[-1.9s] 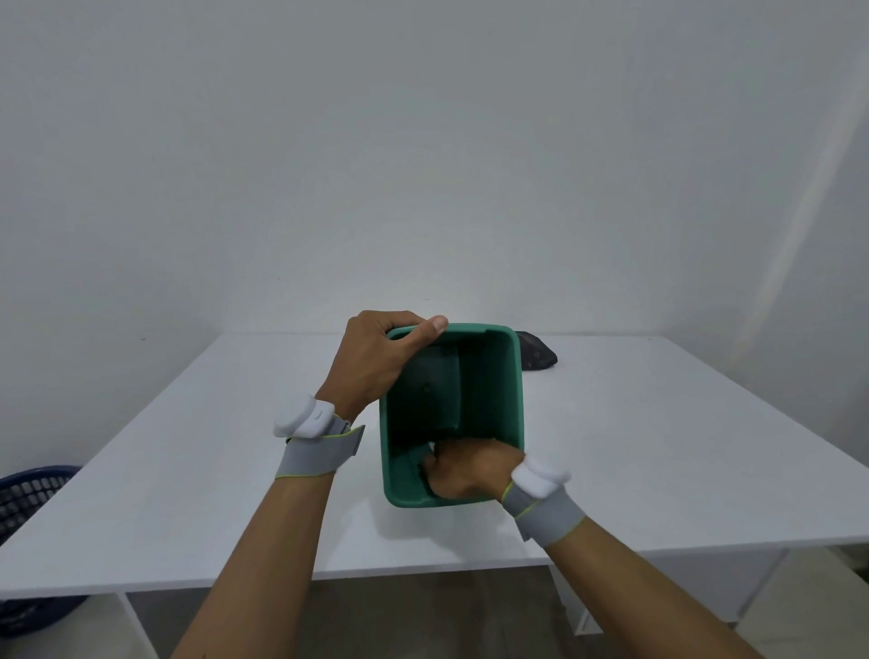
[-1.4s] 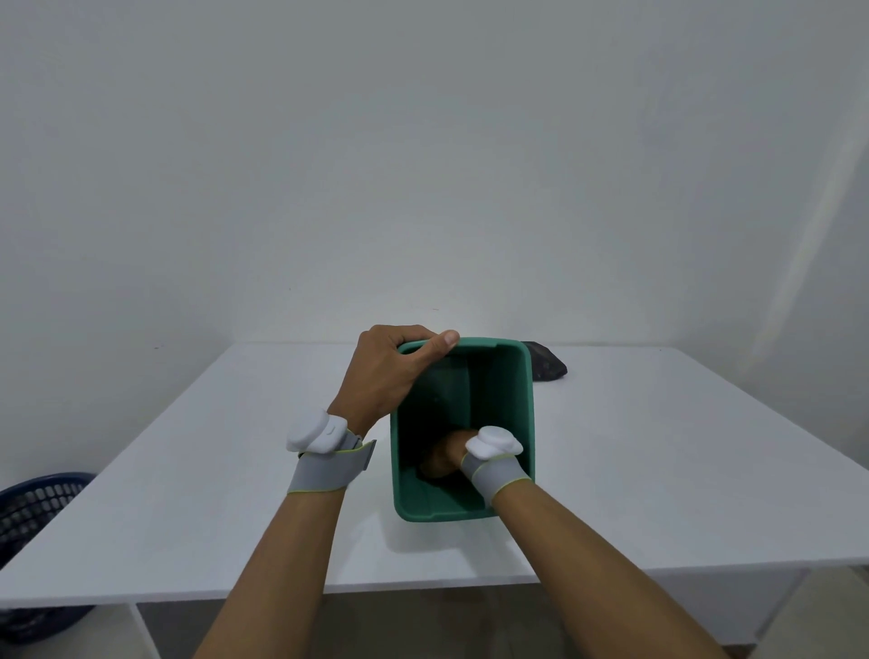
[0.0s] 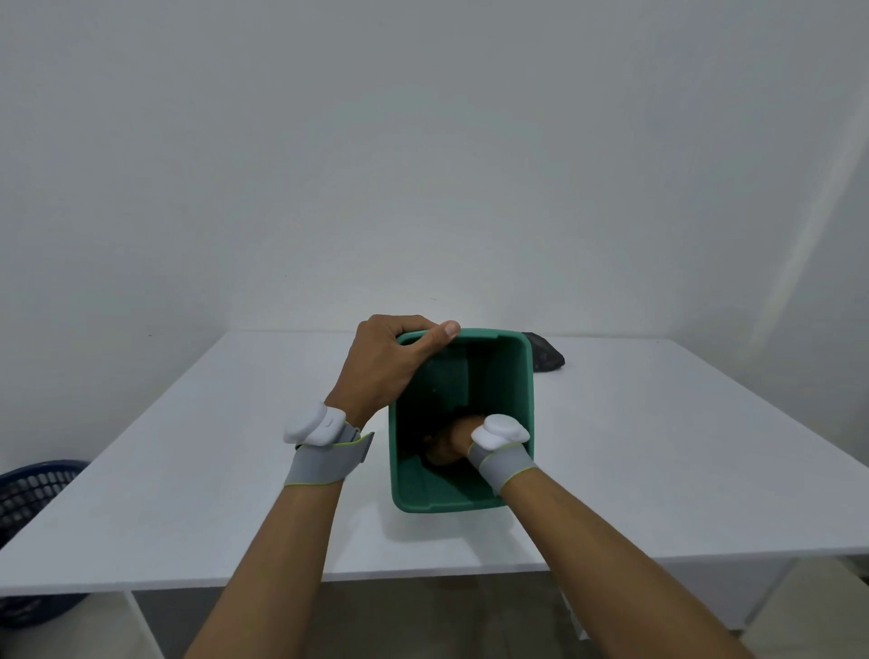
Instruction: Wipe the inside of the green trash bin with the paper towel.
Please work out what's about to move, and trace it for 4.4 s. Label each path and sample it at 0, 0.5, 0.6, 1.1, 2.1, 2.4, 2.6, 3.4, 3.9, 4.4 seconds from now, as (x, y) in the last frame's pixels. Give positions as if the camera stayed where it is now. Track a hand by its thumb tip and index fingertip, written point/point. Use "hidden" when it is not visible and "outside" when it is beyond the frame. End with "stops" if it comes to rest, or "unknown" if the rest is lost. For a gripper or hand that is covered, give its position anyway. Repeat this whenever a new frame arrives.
green trash bin: (462, 417) (460, 417) (459, 417) (460, 416) (455, 409) (488, 381) (496, 381) (481, 416) (473, 415) (474, 416)
left hand: (451, 323)/(447, 345) (450, 323)/(448, 340) (449, 322)/(447, 341) (448, 319)/(445, 340) (446, 316)/(437, 300) (434, 334)/(427, 323) (451, 355)/(448, 346) (443, 354)/(440, 352) stops

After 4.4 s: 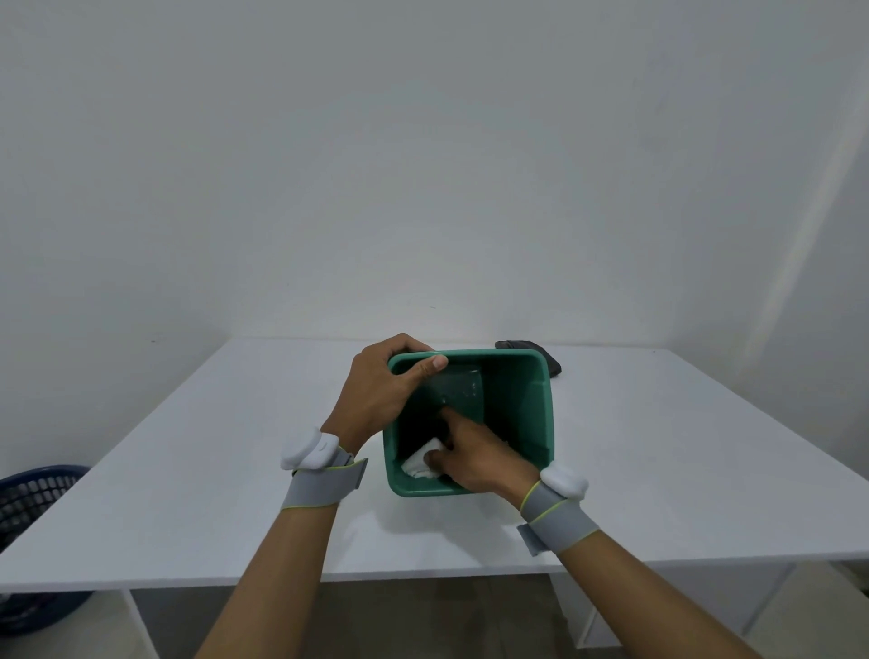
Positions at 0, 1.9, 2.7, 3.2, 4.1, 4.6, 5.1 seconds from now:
white paper towel: (422, 459) hidden hidden hidden (437, 460) (441, 462) (446, 463)
right hand: (427, 457)/(431, 427) (415, 451)/(424, 437) (420, 459)/(428, 468) (420, 444)/(428, 428) (439, 466)/(451, 462) (436, 436)/(447, 420) (449, 476)/(465, 486)

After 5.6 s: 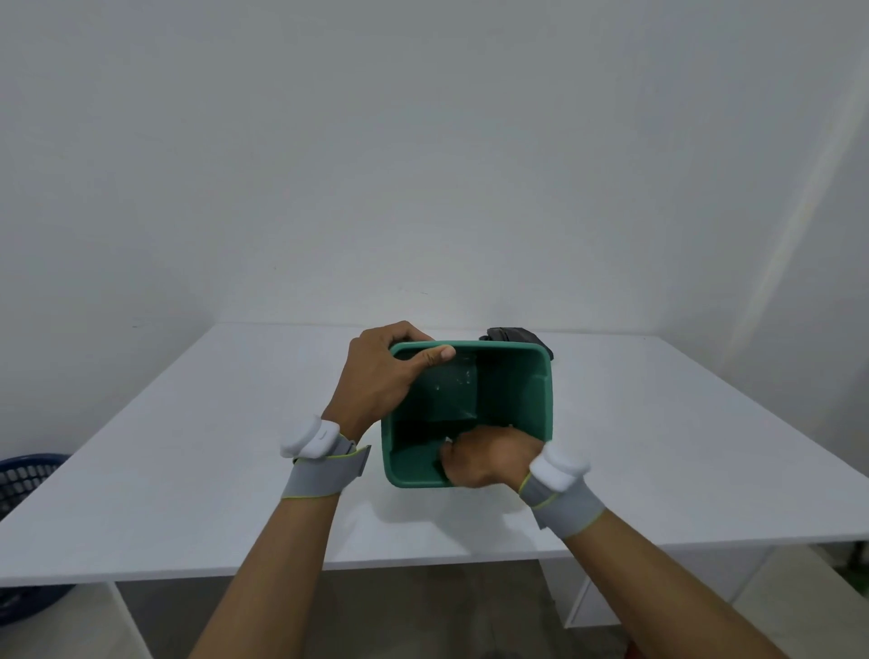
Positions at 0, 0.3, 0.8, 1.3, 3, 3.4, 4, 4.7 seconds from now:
right hand: (453, 452)/(466, 459) (446, 443)/(453, 434) (452, 404)/(451, 395) (440, 439)/(474, 464) unknown

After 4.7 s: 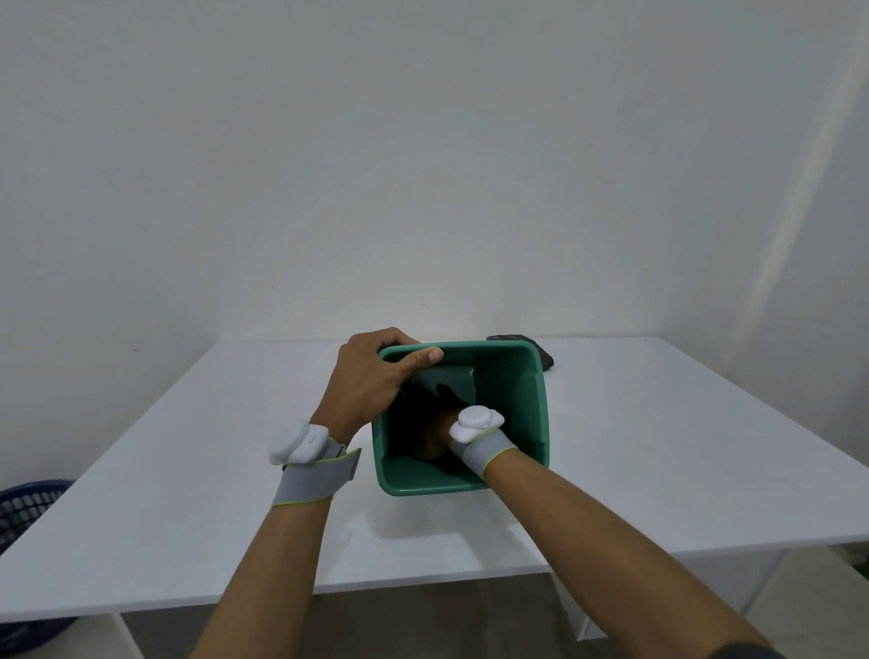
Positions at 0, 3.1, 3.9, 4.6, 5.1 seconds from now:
right hand: (396, 438)/(398, 381) (437, 427)/(449, 418) (431, 422)/(451, 366) unknown

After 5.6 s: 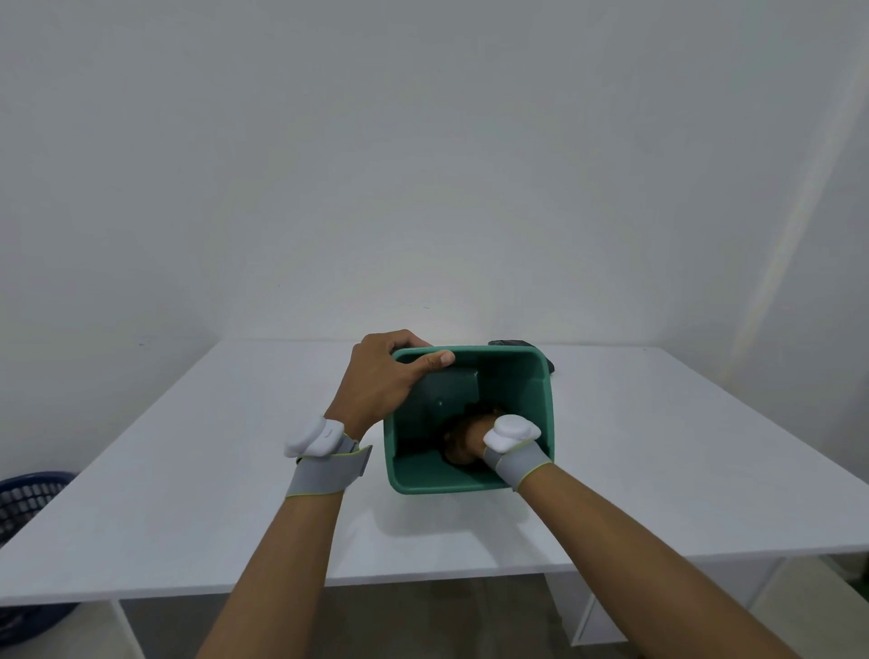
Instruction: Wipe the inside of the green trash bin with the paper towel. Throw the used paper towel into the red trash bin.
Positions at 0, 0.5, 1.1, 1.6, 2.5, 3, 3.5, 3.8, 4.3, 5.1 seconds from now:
green trash bin: (470, 417) (476, 418) (479, 413) (474, 399) (454, 375) stops
white paper towel: hidden hidden hidden (435, 460) (432, 352) (442, 331) (448, 314) (453, 313) (473, 282) (483, 285)
left hand: (450, 352)/(435, 359) (456, 352)/(439, 361) (458, 347)/(441, 356) (449, 330)/(430, 347) (416, 347)/(400, 313) (420, 335)/(399, 310) (423, 325)/(398, 306) (419, 319)/(405, 301) (434, 301)/(421, 282) (458, 276)/(449, 286)
right hand: (443, 436)/(446, 417) (420, 436)/(428, 435) (421, 453)/(462, 480) (432, 482)/(432, 461) (416, 370)/(438, 365) (425, 349)/(444, 340) (441, 321)/(438, 324) (447, 314)/(442, 317) (463, 284)/(457, 286) (495, 258)/(495, 278)

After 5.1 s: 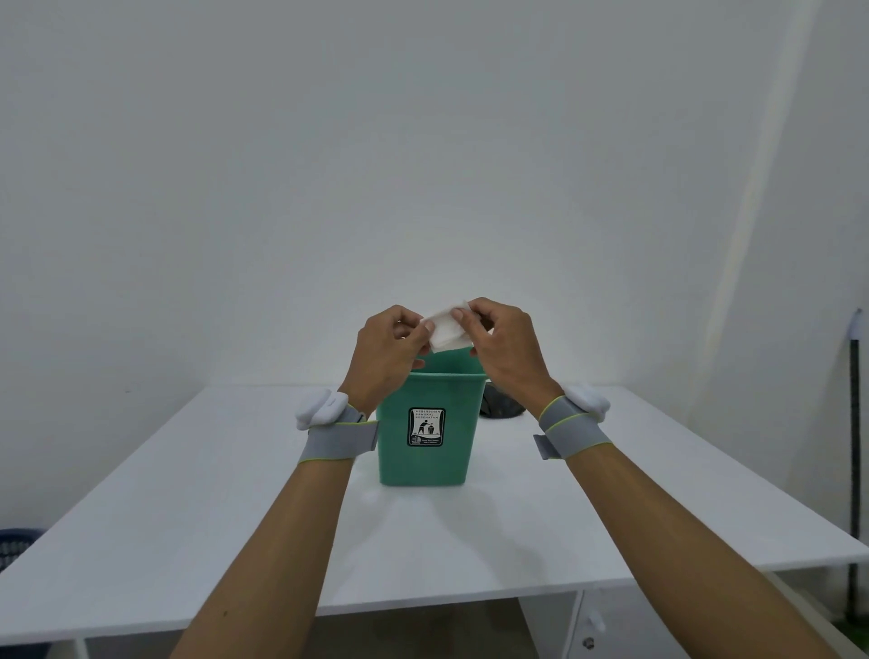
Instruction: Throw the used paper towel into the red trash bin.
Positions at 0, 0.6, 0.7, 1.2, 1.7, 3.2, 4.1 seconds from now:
white paper towel: (447, 330) (552, 383) (570, 392) (671, 498) (737, 592) outside outside
left hand: (427, 323)/(420, 331) (541, 378)/(535, 387) (563, 389)/(556, 397) (673, 496)/(668, 506) (756, 594)/(750, 599) outside (720, 645)/outside
right hand: (457, 308)/(459, 325) (584, 371)/(581, 380) (607, 381)/(604, 390) (721, 493)/(714, 499) (800, 592)/(788, 595) outside (731, 621)/outside

